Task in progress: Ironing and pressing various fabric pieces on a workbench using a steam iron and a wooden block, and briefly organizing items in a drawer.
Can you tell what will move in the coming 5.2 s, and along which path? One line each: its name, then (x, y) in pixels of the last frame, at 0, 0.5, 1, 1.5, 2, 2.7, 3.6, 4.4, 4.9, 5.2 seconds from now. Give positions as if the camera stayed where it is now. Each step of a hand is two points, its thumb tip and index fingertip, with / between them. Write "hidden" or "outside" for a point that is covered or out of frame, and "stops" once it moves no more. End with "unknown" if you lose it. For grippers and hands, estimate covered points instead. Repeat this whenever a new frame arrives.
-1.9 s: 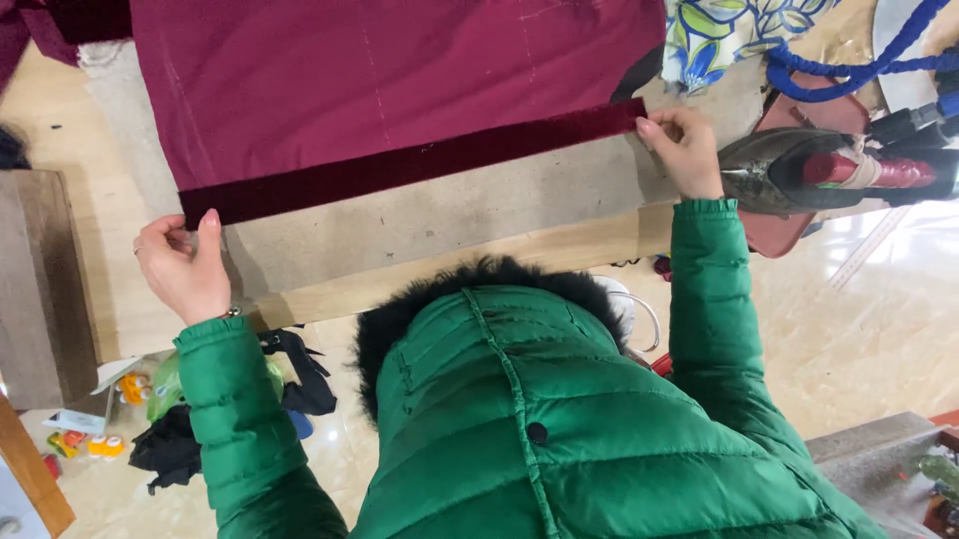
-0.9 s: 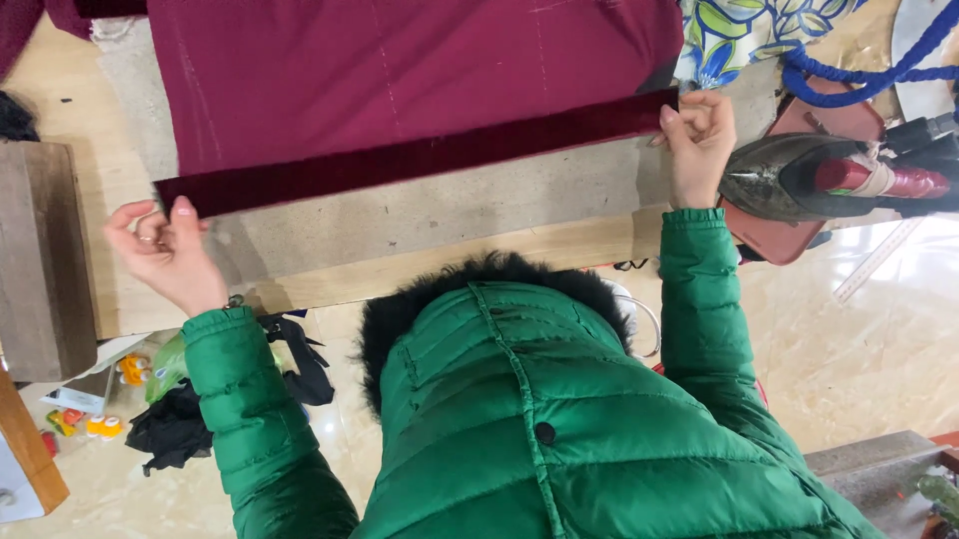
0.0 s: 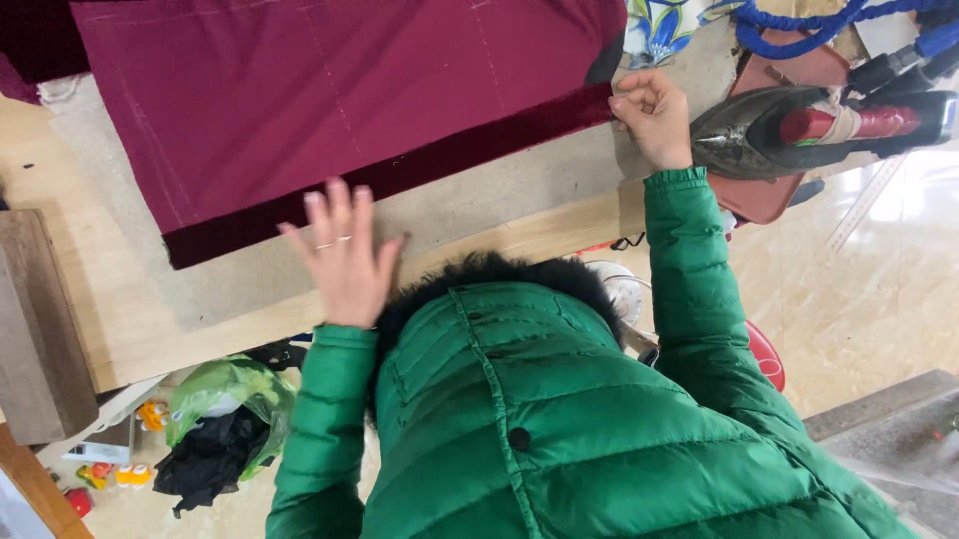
left hand: (394, 233)/(351, 186) (423, 229)/(386, 181) (429, 228)/(397, 177) (430, 226)/(399, 176) (336, 235)/(278, 202) unknown
right hand: (611, 96)/(620, 89) (626, 96)/(629, 90) (518, 186)/(528, 125) (551, 164)/(576, 110) (564, 160)/(589, 108) (568, 155)/(591, 103) (572, 154)/(595, 101) (569, 154)/(591, 102) (577, 153)/(604, 102) (597, 154)/(635, 106)

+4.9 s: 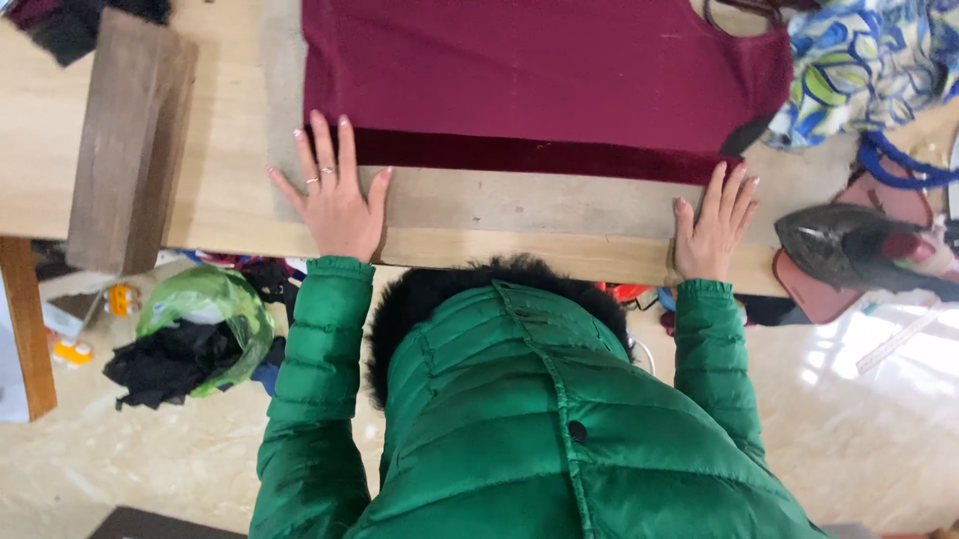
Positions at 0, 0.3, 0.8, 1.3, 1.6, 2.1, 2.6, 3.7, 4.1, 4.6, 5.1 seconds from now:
blue floral cloth: (866, 69) (866, 69) (866, 69) (866, 69) (866, 69) (866, 69) (866, 69) outside (733, 380) (609, 287) (697, 324)
left hand: (390, 167)/(346, 119) (396, 169)/(341, 121) (619, 236)/(629, 175) (693, 224)/(707, 166) (690, 219)/(706, 168) (691, 224)/(716, 181) (693, 231)/(712, 180) (726, 289)/(740, 234) (758, 359)/(796, 307) (550, 264)/(574, 251) (536, 329)/(525, 313)
right hand: (680, 199)/(721, 164) (693, 207)/(745, 179) (693, 236)/(740, 204) (685, 249)/(716, 209) (681, 253)/(714, 215) (686, 254)/(718, 213) (876, 86)/(909, 96) outside (741, 336)/(738, 329) (719, 325)/(721, 308) (878, 345)/(892, 336)

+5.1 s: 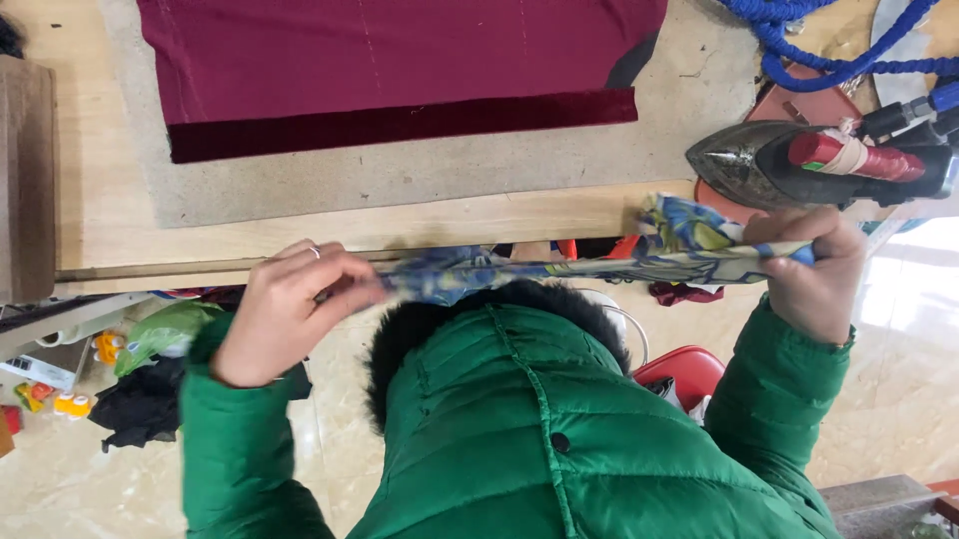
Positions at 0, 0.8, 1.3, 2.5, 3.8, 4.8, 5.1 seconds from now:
blue floral cloth: (562, 269) (491, 160) (499, 151) (460, 151) (451, 157) stops
steam iron with red handle: (824, 162) (824, 162) (799, 121) (536, 89) (416, 91) (425, 93) (513, 86)
left hand: (385, 299)/(373, 284) (339, 99)/(323, 106) (336, 96)/(307, 82) (343, 93)/(309, 79) (257, 143)/(210, 118) (218, 144)/(188, 126) (214, 143)/(185, 124)
right hand: (764, 262)/(782, 251) (639, 64)/(645, 57) (783, 151)/(833, 72) (506, 102)/(556, 66) (385, 113)/(422, 62) (393, 101)/(424, 53) (476, 88)/(513, 47)

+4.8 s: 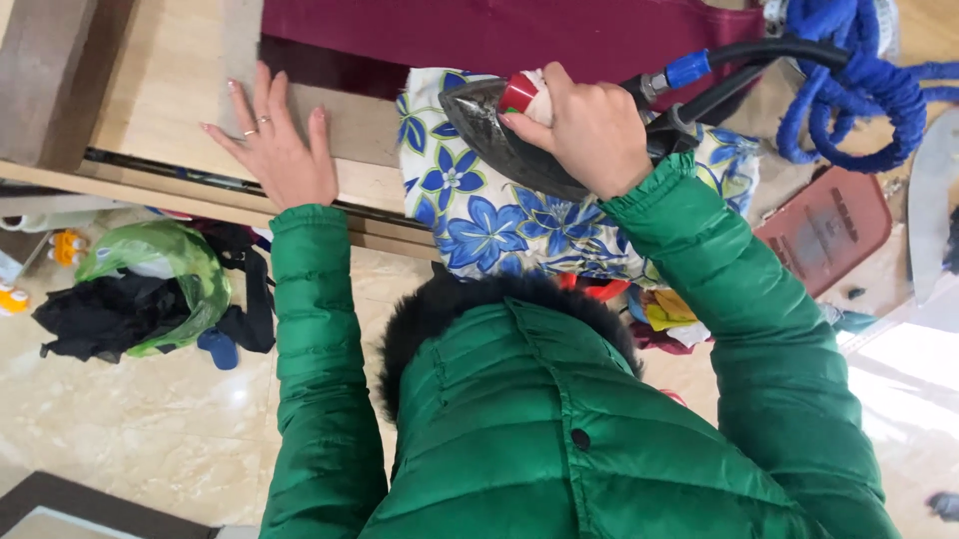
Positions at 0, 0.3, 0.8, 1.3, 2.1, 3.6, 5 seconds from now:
blue floral cloth: (547, 202) (547, 202) (547, 202) (547, 202) (547, 202) (532, 211) (407, 148)
steam iron with red handle: (547, 127) (628, 147) (700, 162) (700, 162) (616, 147) (528, 129) (522, 159)
left hand: (318, 106)/(284, 72) (315, 104)/(282, 70) (316, 106)/(282, 72) (311, 105)/(280, 76) (309, 103)/(277, 74) (425, 80)/(411, 67) (301, 4)/(293, 8)
right hand: (507, 120)/(553, 85) (589, 135)/(635, 108) (677, 156)/(720, 138) (670, 161)/(719, 141) (590, 155)/(642, 132) (503, 147)/(547, 106) (506, 174)/(530, 81)

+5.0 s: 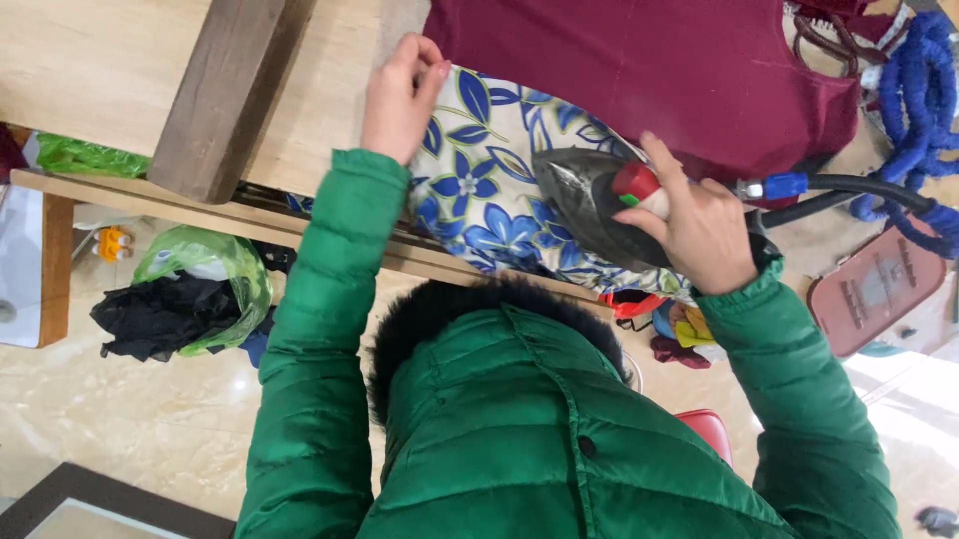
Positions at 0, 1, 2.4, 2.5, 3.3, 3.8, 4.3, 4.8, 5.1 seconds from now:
blue floral cloth: (524, 192) (528, 222) stops
steam iron with red handle: (637, 207) (478, 137) stops
wooden block: (228, 81) (228, 81) (216, 61) stops
left hand: (445, 65)/(438, 69) (366, 78)/(359, 60) (236, 59)/(186, 52) stops
right hand: (619, 219)/(652, 139) (440, 138)/(475, 101) (437, 137)/(479, 98) (437, 137)/(480, 98) (437, 139)/(478, 103) stops

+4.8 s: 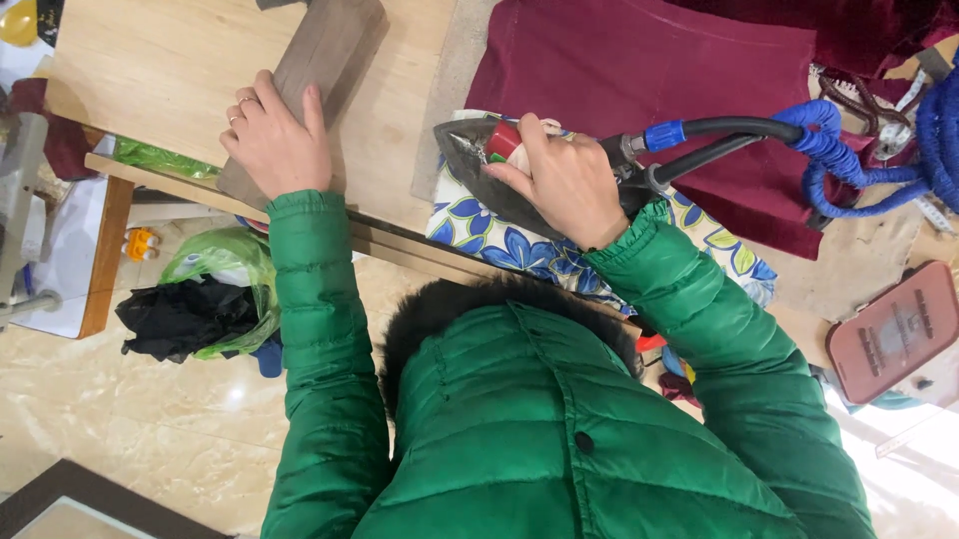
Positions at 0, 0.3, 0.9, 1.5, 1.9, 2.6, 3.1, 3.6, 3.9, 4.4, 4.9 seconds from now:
steam iron with red handle: (530, 171) (530, 170) (529, 171) (530, 170) (529, 170) (531, 172) (601, 233) (816, 296) (895, 332) (945, 343) outside
wooden block: (304, 90) (303, 89) (303, 92) (304, 90) (303, 90) (304, 91) (316, 94) (563, 172) (579, 169) (581, 176) (394, 93)
left hand: (308, 85)/(265, 79) (308, 83)/(263, 77) (307, 84)/(261, 75) (307, 84)/(262, 77) (307, 84)/(262, 76) (314, 86)/(262, 77) (353, 114)/(281, 59) (564, 214)/(593, 141) (583, 213)/(611, 144) (584, 215)/(608, 146) (416, 123)/(357, 64)
right hand: (484, 170)/(533, 143) (483, 171)/(531, 141) (489, 159)/(531, 146) (486, 165)/(530, 142) (486, 166)/(530, 142) (484, 176)/(530, 142) (572, 242)/(604, 199) (803, 306)/(838, 280) (906, 339)/(941, 317) (952, 343)/outside (953, 294)/outside

